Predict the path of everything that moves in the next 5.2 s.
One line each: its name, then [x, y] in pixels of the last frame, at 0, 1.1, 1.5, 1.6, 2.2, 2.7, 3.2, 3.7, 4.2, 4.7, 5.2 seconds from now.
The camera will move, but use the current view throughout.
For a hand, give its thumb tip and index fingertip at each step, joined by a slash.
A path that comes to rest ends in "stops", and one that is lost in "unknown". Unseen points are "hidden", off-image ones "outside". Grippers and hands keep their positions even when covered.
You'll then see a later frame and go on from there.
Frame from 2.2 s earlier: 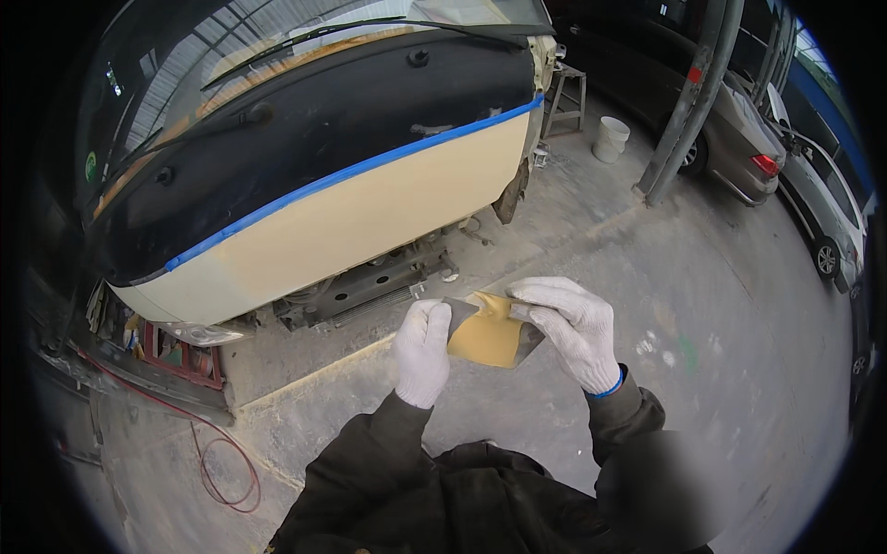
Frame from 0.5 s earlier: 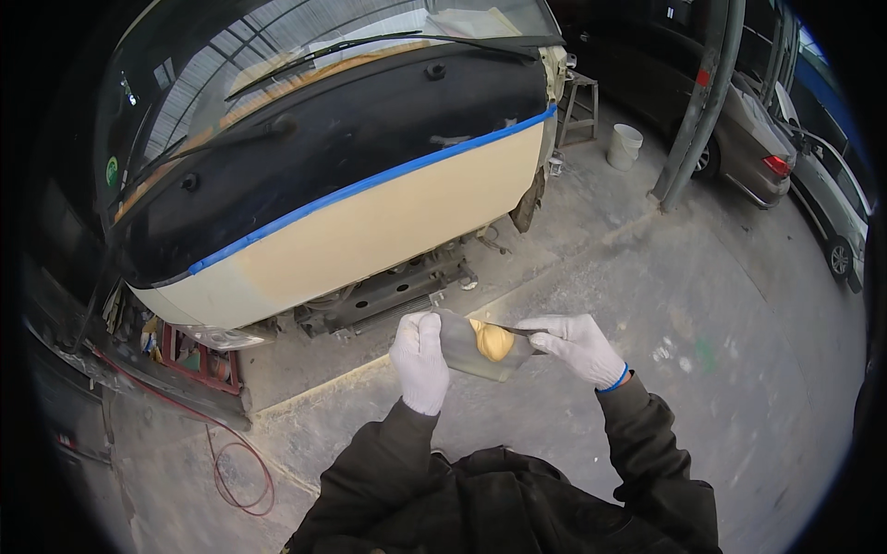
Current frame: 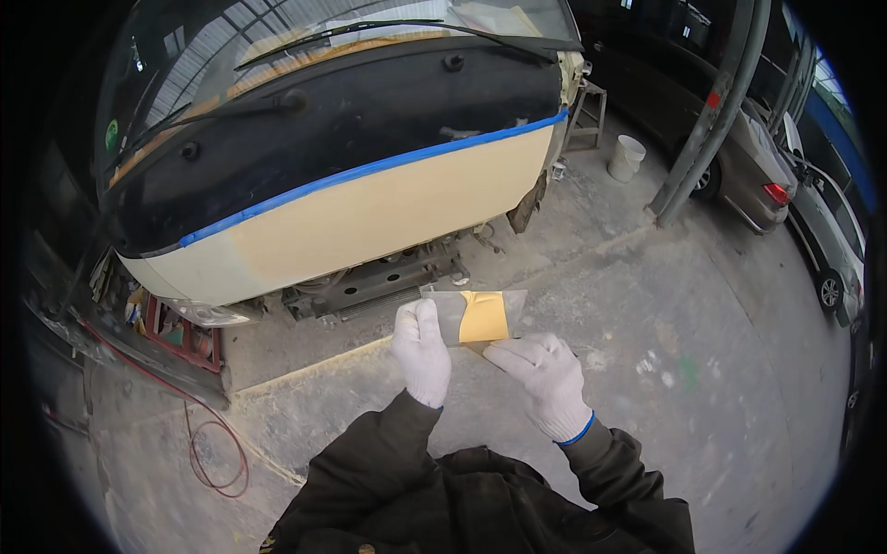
metal putty scraper: [475, 316] [482, 323] [482, 325] [483, 304] [500, 334] [473, 316] [520, 322] [495, 351] [492, 319] [484, 317] [499, 342]
metal putty scraper: [496, 346] [532, 316] [522, 316] [508, 333] [541, 317] [541, 315] [543, 319] [538, 338] [529, 350] [516, 355] [545, 329]
left hand: [430, 304]/[437, 307] [442, 303]/[448, 306] [446, 304]/[451, 306] [444, 303]/[448, 303] [453, 303]/[461, 303] [428, 306]/[438, 307] [502, 349]/[499, 347] [450, 322]/[453, 321] [448, 314]/[454, 315] [442, 313]/[446, 311] [457, 313]/[461, 312]
right hand: [513, 369]/[493, 345] [525, 343]/[508, 321] [513, 355]/[496, 329] [505, 369]/[485, 348] [555, 333]/[543, 314] [553, 292]/[541, 289] [569, 289]/[558, 279] [549, 346]/[535, 330] [530, 377]/[509, 362] [534, 371]/[514, 357] [558, 338]/[547, 319]

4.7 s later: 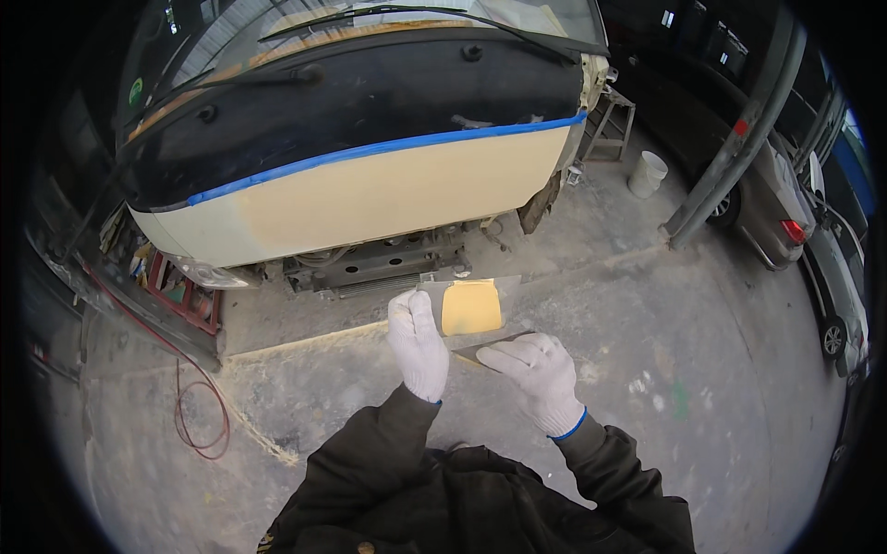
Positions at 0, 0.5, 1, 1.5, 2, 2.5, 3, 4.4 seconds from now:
metal putty scraper: [466, 306] [477, 333] [478, 311] [485, 333] [470, 321] [478, 301] [485, 342] [478, 337]
metal putty scraper: [492, 349] [526, 327] [524, 329] [517, 311] [535, 309] [506, 325] [524, 313] [505, 309]
left hand: [422, 297]/[428, 295] [438, 299]/[443, 298] [438, 298]/[442, 297] [445, 309]/[448, 307] [428, 303]/[433, 303] [434, 303]/[439, 302] [443, 307]/[453, 307] [437, 305]/[444, 305]
right hand: [509, 368]/[489, 350] [539, 338]/[530, 317] [516, 361]/[499, 336] [530, 338]/[521, 314] [528, 339]/[516, 316] [495, 361]/[477, 338] [536, 329]/[524, 305] [518, 324]/[504, 298]

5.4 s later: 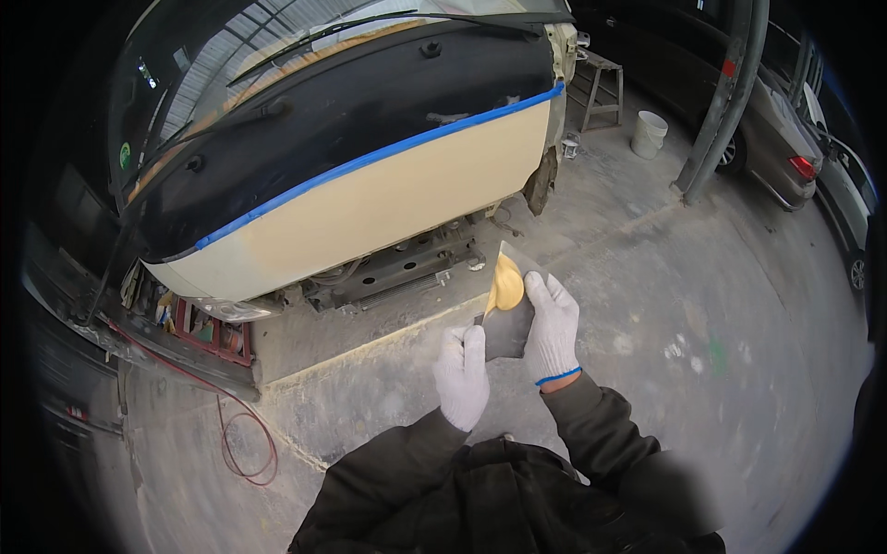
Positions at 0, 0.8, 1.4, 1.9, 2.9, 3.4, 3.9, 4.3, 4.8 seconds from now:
metal putty scraper: [488, 305] [459, 327] [445, 288] [460, 313] [461, 298] [455, 305] [463, 311] [453, 307] [446, 347]
metal putty scraper: [516, 305] [518, 304] [464, 303] [457, 298] [474, 291] [467, 290] [488, 289] [482, 313] [427, 317]
left hand: [471, 332]/[475, 338] [417, 314]/[426, 319] [414, 285]/[422, 288] [437, 303]/[440, 301] [460, 308]/[459, 306] [431, 299]/[432, 298] [440, 297]/[445, 296] [433, 300]/[439, 298] [423, 333]/[430, 331]
right hand: [533, 275]/[523, 264] [507, 331]/[490, 314] [457, 326]/[444, 311] [474, 307]/[465, 297] [482, 277]/[476, 273] [472, 295]/[464, 290] [483, 281]/[476, 283] [480, 298]/[474, 302] [447, 289]/[448, 270]

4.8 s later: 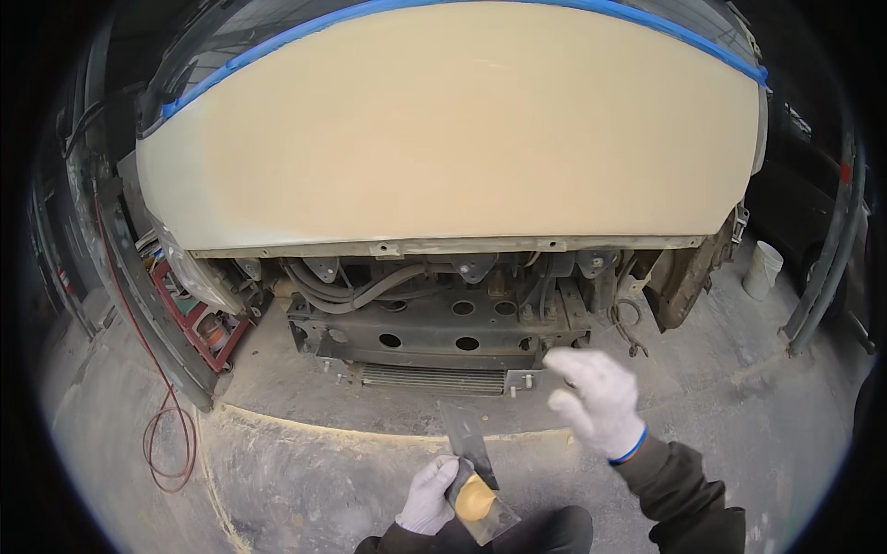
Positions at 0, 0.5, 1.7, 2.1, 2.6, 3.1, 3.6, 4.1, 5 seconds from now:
metal putty scraper: [468, 440] [381, 427] [411, 420] [261, 280] hidden hidden hidden hidden hidden
left hand: [449, 465]/[463, 466] [384, 460]/[400, 461] [391, 436]/[406, 443] [238, 313]/[257, 331] [125, 139]/[124, 147] [130, 128]/[142, 128] [157, 68]/[171, 86] [125, 100]/[136, 111] [184, 29]/[192, 40]
right hand: [550, 400]/[565, 357] [378, 281]/[330, 219] [707, 195]/[746, 196] [753, 165]/[760, 192] [616, 147]/[668, 189] [584, 181]/[637, 225] [714, 212]/[734, 241] [469, 154]/[548, 197] [739, 155]/[761, 182]

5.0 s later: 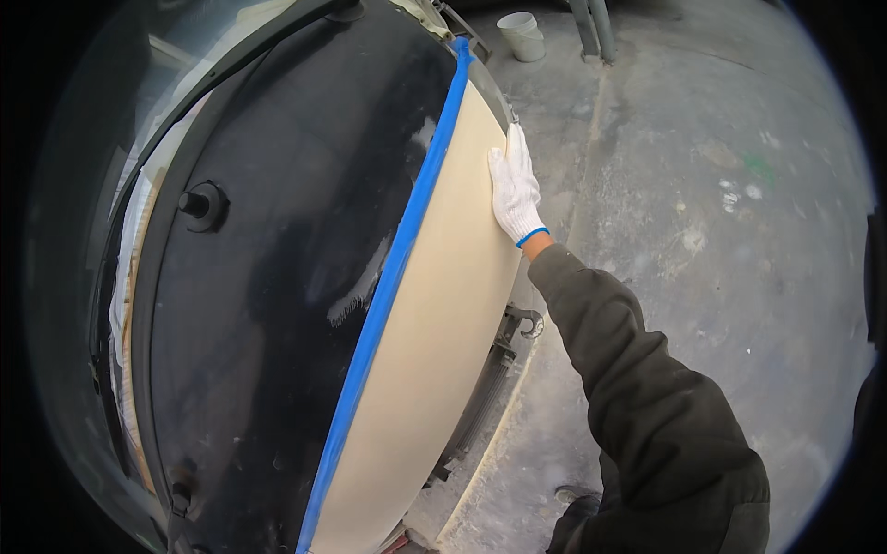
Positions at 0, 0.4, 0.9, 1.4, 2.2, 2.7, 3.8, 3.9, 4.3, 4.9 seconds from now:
metal putty scraper: hidden hidden hidden hidden outside [588, 420] [546, 395] [548, 397] [573, 390] [550, 400]
metal putty scraper: hidden hidden hidden hidden outside [555, 404] [554, 367] [554, 370] [546, 345] [559, 373]
left hand: outside outside outside outside outside [555, 427]/[561, 419] [546, 407]/[545, 404] [553, 403]/[555, 402] [563, 401]/[562, 402] [526, 419]/[528, 414]
right hand: [490, 159]/[516, 134] [443, 261]/[487, 215] [492, 212]/[521, 185] [456, 329]/[493, 293] [483, 533]/[469, 527] [563, 394]/[554, 396] [554, 360]/[554, 358] [555, 364]/[554, 362] [553, 346]/[549, 338] [567, 362]/[553, 368]

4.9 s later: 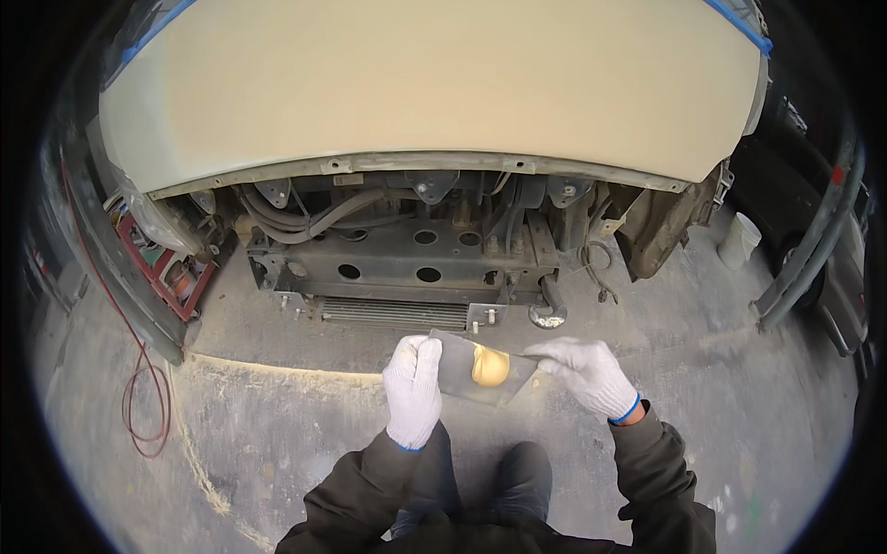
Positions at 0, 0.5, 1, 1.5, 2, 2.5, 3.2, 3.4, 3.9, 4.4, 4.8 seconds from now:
metal putty scraper: [478, 368] [456, 326] [391, 355] [386, 354] [389, 356] [446, 324] [388, 296] [382, 309] [379, 319] [382, 321] [387, 321]
metal putty scraper: [531, 356] [492, 375] [517, 50] [501, 54] [491, 187] [491, 303] [538, 144] [527, 29] [493, 169] [571, 34] [552, 150]
left hand: [431, 341]/[438, 345] [398, 322]/[415, 322] [336, 359]/[353, 364] [334, 354]/[350, 362] [338, 351]/[352, 356] [392, 291]/[406, 291] [327, 301]/[343, 302] [323, 312]/[339, 313] [319, 320]/[336, 319] [322, 320]/[337, 317] [329, 319]/[344, 318]
right hand: [553, 360]/[538, 341] [523, 383]/[503, 368] [513, 92]/[482, 46] [496, 96]/[471, 58] [482, 227]/[466, 192] [523, 321]/[501, 296] [549, 188]/[523, 152] [532, 66]/[501, 26] [476, 208]/[463, 172] [575, 66]/[556, 32] [539, 189]/[529, 159]

